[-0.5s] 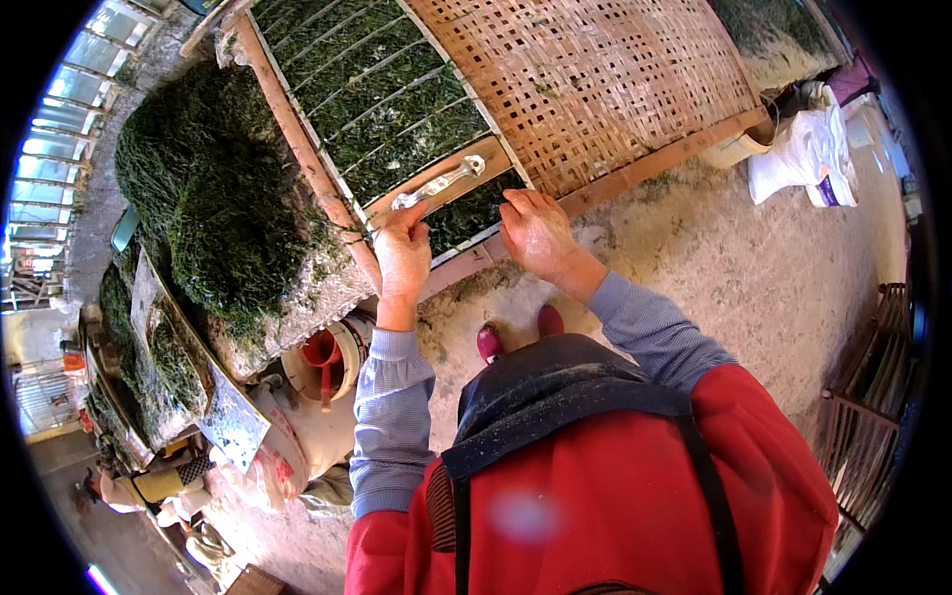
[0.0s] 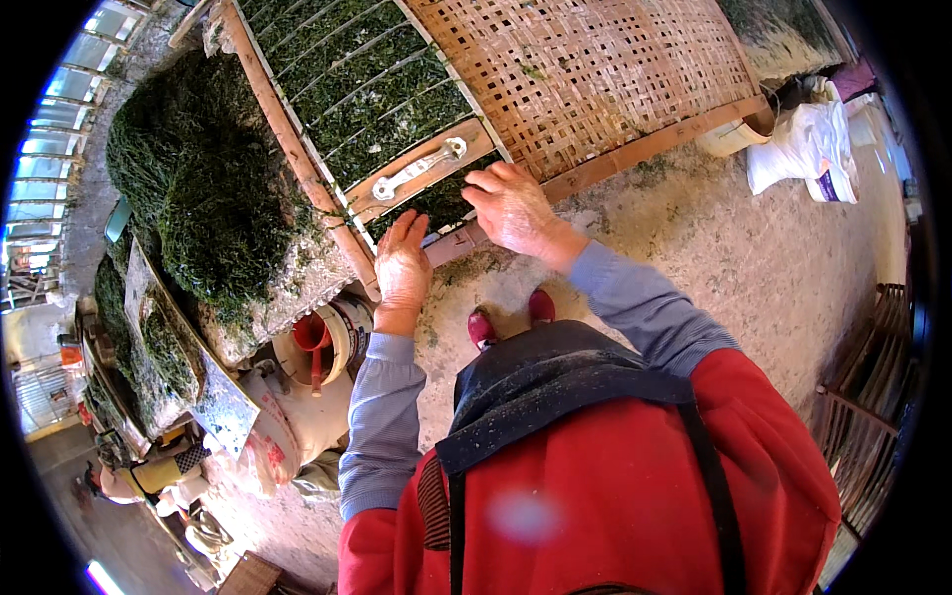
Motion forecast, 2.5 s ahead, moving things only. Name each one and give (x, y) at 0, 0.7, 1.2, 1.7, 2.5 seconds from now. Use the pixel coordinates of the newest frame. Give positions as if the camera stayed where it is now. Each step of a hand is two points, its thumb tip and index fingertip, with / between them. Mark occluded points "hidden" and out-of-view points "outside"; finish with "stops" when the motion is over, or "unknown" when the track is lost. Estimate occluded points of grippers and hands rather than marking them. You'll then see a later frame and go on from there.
small strand of green seaweed: (335, 220) (334, 222) (333, 223) (355, 197) hidden
left hand: (417, 249)/(422, 219) (361, 232)/(367, 212) (337, 226)/(336, 215) (367, 195)/(368, 185) (423, 208)/(424, 198)
right hand: (479, 217)/(468, 198) (450, 238)/(441, 207) (470, 224)/(473, 193) (527, 205)/(536, 190) (475, 207)/(467, 192)

